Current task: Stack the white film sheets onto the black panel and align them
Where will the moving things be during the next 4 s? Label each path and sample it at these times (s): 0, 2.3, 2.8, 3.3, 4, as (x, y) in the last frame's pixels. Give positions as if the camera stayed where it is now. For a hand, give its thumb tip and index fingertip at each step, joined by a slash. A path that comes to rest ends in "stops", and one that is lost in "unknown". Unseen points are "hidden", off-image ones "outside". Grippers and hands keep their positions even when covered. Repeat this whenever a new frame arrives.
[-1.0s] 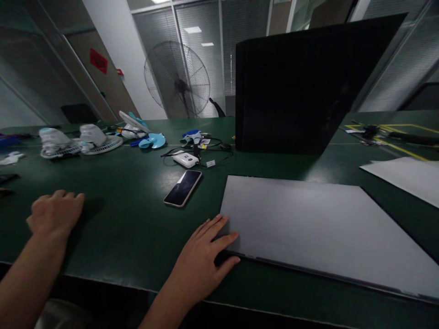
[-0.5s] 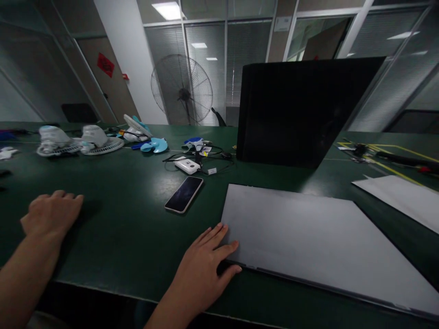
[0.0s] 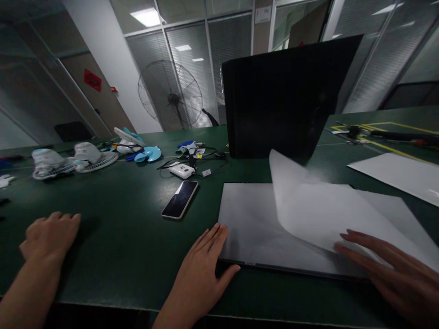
frosted translucent film sheet: (336, 212) (293, 216) (293, 216) (293, 216) hidden
glossy translucent film sheet: (405, 175) hidden hidden (310, 204) (289, 219)
left hand: (232, 265)/(229, 229) (232, 259)/(227, 233) (229, 260)/(226, 233) (230, 258)/(227, 233) (226, 257)/(213, 224)

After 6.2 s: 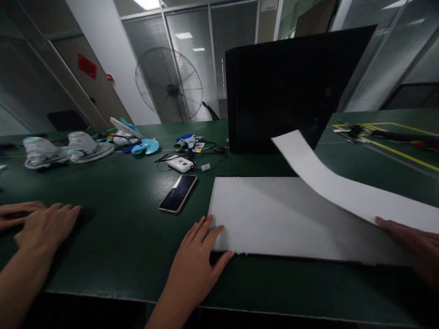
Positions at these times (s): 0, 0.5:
left hand: (226, 252)/(222, 228) (225, 249)/(206, 211)

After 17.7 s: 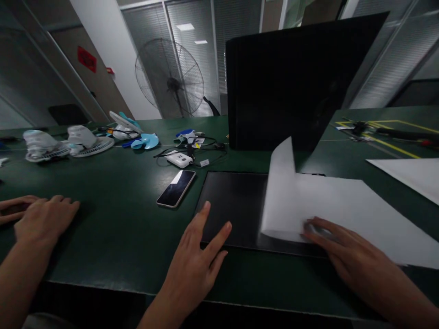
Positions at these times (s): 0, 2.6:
matte white film sheet: (336, 210) (279, 212)
left hand: (218, 247)/(233, 227) (222, 245)/(209, 217)

